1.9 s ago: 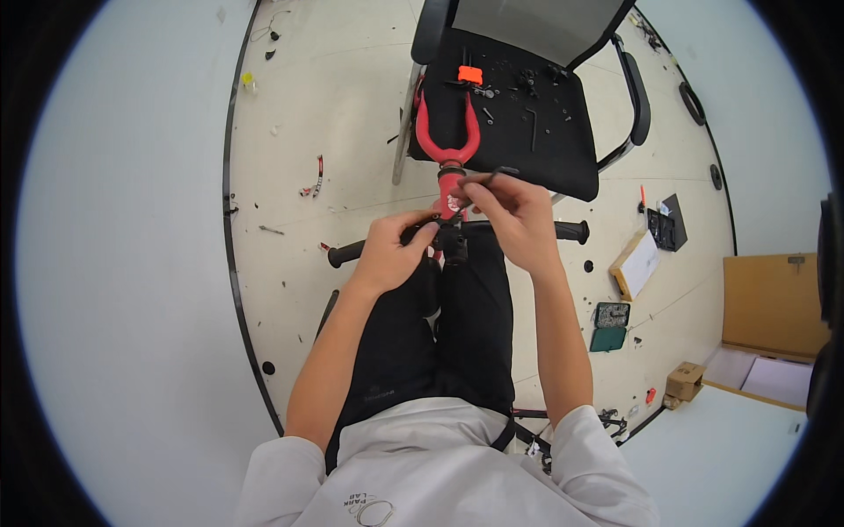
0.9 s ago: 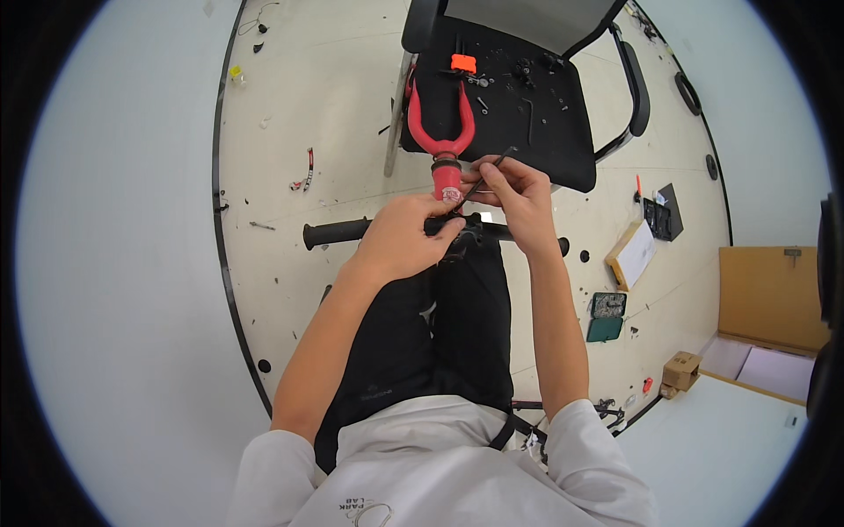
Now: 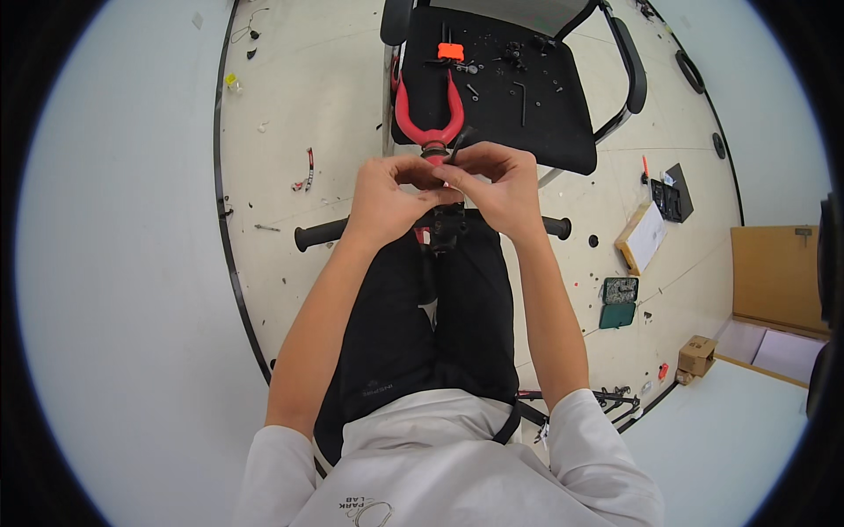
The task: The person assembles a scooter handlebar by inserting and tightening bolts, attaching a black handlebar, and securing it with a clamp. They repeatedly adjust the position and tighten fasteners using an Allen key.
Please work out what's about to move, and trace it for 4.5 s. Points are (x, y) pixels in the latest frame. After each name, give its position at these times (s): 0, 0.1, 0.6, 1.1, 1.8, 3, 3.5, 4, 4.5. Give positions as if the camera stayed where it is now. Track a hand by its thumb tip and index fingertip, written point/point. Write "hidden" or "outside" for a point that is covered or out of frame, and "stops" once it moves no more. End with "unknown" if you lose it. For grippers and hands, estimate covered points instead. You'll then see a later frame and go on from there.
black Allen key: (454, 150) (452, 155) (454, 152) (430, 156) (469, 150) (484, 185) (451, 181) (426, 181) (434, 182)
left hand: (447, 186)/(444, 178) (449, 190)/(449, 181) (445, 188)/(440, 176) (433, 187)/(432, 181) (424, 199)/(427, 193) (401, 209)/(402, 194) (424, 230)/(425, 216) (430, 217)/(434, 205) (430, 223)/(433, 209)
right hand: (445, 174)/(448, 159) (448, 169)/(447, 155) (434, 169)/(434, 157) (419, 170)/(421, 156) (477, 131)/(458, 121) (478, 180)/(470, 185) (441, 188)/(439, 184) (425, 195)/(419, 181) (429, 198)/(428, 184)

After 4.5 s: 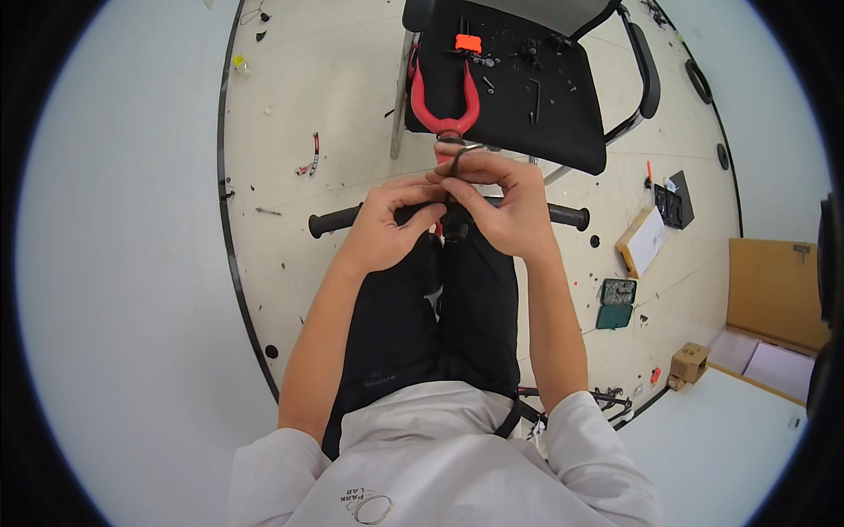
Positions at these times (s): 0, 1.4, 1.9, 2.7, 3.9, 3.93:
black Allen key: (454, 170) (438, 167) (498, 158) (471, 183) (548, 197) (548, 197)
black handlebar clamp plate: (455, 212) hidden (454, 211) (456, 204) (434, 206) (434, 206)
left hand: (445, 212)/(449, 198) (443, 210)/(444, 194) (445, 220)/(435, 204) (447, 217)/(442, 200) (381, 223)/(354, 213) (378, 222)/(348, 218)
right hand: (449, 186)/(447, 172) (434, 179)/(419, 159) (476, 155)/(455, 149) (464, 214)/(462, 209) (549, 203)/(552, 215) (548, 200)/(551, 215)

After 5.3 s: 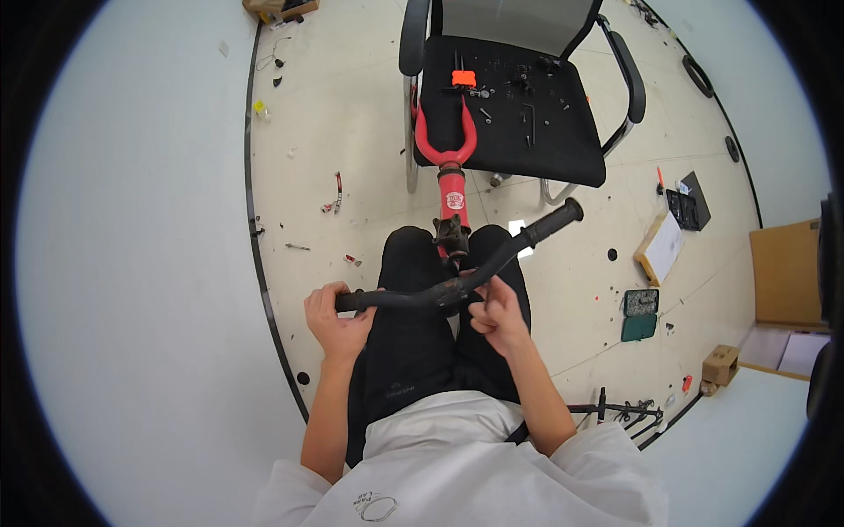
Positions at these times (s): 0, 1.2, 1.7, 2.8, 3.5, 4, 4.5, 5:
black handlebar: (446, 292) (404, 254) (436, 294) (445, 218) (461, 227) (462, 230) (461, 228) (468, 230)
black Allen key: hidden (521, 259) hidden (567, 188) (567, 226) (559, 261) (553, 259) (530, 282)
black handlebar clamp plate: hidden (513, 272) (550, 162) (555, 111) stops
left hand: (373, 294)/(346, 293) (356, 291)/(335, 292) (384, 321)/(365, 316) (371, 231)/(348, 227) (399, 248)/(382, 234) (388, 247)/(373, 245) (384, 240)/(371, 240) (375, 222)/(366, 223)
right hand: (488, 299)/(475, 269) (502, 284)/(511, 263) (558, 148)/(555, 157) (563, 163)/(561, 174) (561, 180)/(572, 194) (568, 210)/(571, 226) (564, 212)/(566, 227) (546, 235)/(541, 248)

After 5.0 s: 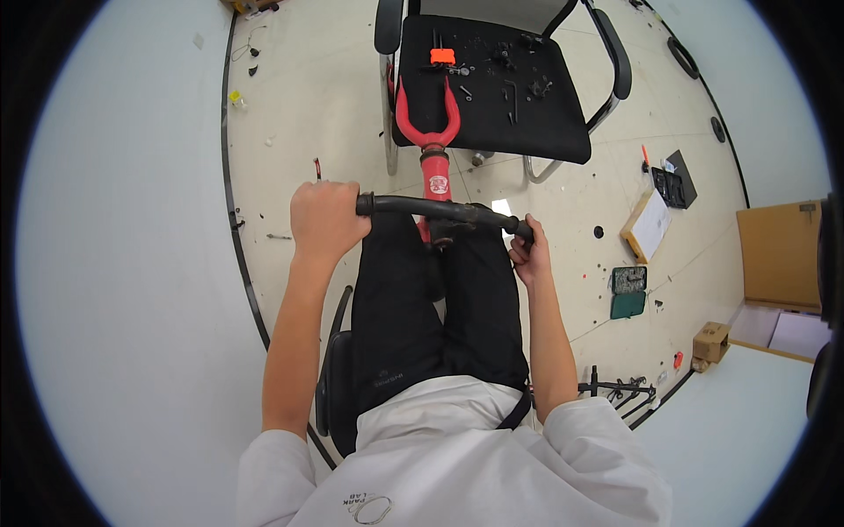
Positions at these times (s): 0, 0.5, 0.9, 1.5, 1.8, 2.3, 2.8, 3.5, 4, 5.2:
black handlebar: (451, 211) (454, 211) (447, 211) (438, 210) (429, 224) (441, 212) (448, 220) (481, 160) (513, 75) (516, 60)
black Allen key: (517, 262) (549, 237) (515, 265) (528, 254) (539, 229) (559, 174) (540, 267) hidden hidden (502, 95)
left hand: (355, 207)/(345, 207) (368, 221)/(359, 223) (344, 203)/(336, 206) (333, 215)/(324, 217) (328, 242)/(322, 242) (377, 244)/(369, 244) (365, 226)/(362, 213) (405, 234)/(408, 226) (432, 237)/(414, 221) (422, 232)/(409, 218)
right hand: (531, 213)/(527, 227) (560, 195)/(563, 209) (520, 217)/(510, 230) (526, 204)/(524, 224) (512, 194)/(516, 217) (550, 176)/(557, 194) (541, 216)/(540, 232) (556, 231)/(553, 245) (563, 152)/(555, 161) (503, 110)/(502, 95)

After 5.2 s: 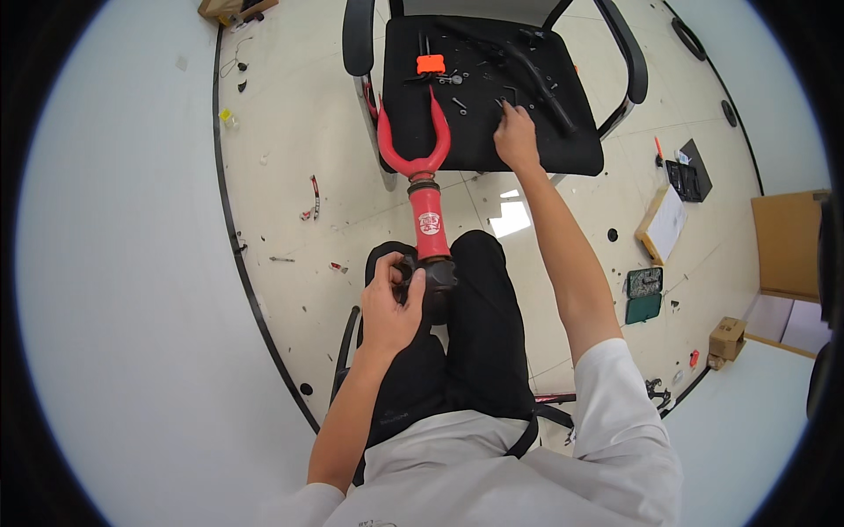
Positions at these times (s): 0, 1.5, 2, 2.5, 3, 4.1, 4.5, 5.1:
black handlebar: (514, 62) (514, 62) (516, 57) (516, 63) (471, 193) (434, 259) (441, 265) (437, 267)
black Allen key: (501, 105) (481, 109) stops
black handlebar clamp plate: hidden (527, 118) (535, 108) (544, 95) stops
left hand: (418, 276)/(404, 260) (454, 281)/(426, 249) (419, 318)/(403, 292) (419, 273)/(413, 258) (447, 266)/(423, 253) (439, 271)/(430, 248) (441, 271)/(433, 249) (435, 282)/(430, 257)
right hand: (503, 119)/(502, 102) (515, 121)/(522, 118) (543, 117)/(557, 106) (560, 141)/(571, 136) (533, 289)/(536, 271) (532, 276)/(532, 259) (532, 257)/(522, 245) (546, 108)/(534, 87)

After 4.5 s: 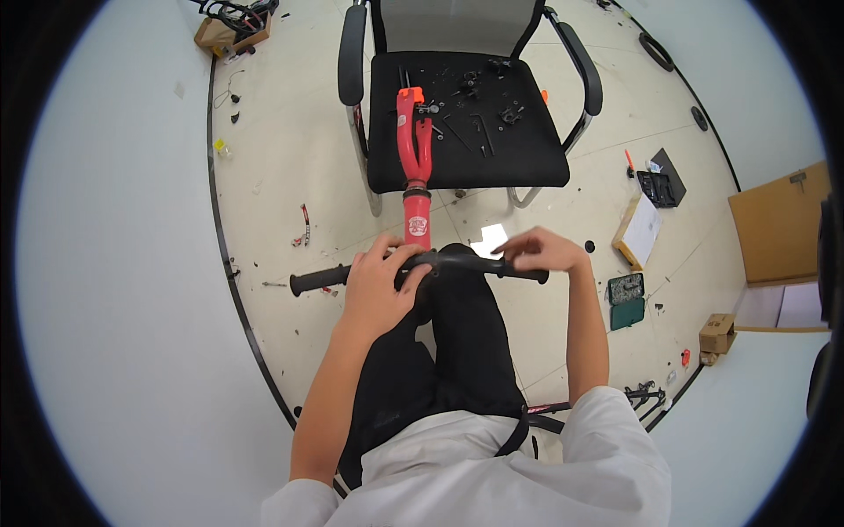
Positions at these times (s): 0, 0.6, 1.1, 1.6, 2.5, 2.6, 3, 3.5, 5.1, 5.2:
black handlebar: (425, 261) (421, 264) (417, 258) (419, 266) (409, 251) (406, 244) (404, 236) (401, 244) (431, 244) (432, 244)
black handlebar clamp plate: (510, 115) (514, 119) (520, 153) (420, 248) (392, 204) (391, 199) (390, 188) (380, 200) (434, 201) (435, 202)
left hand: (425, 269)/(417, 251) (420, 280)/(415, 257) (425, 265)/(417, 248) (416, 280)/(412, 256) (404, 291)/(408, 269) (403, 292)/(407, 268) (408, 294)/(411, 257) (410, 303)/(414, 260) (432, 285)/(424, 258) (428, 284)/(422, 258)
right hand: (507, 258)/(499, 251) (517, 130)/(505, 111) (508, 164)/(513, 147) (436, 279)/(431, 250) (428, 293)/(420, 256) (427, 293)/(420, 257) (432, 290)/(423, 253) (434, 296)/(425, 260) (441, 297)/(443, 268) (440, 296)/(441, 268)

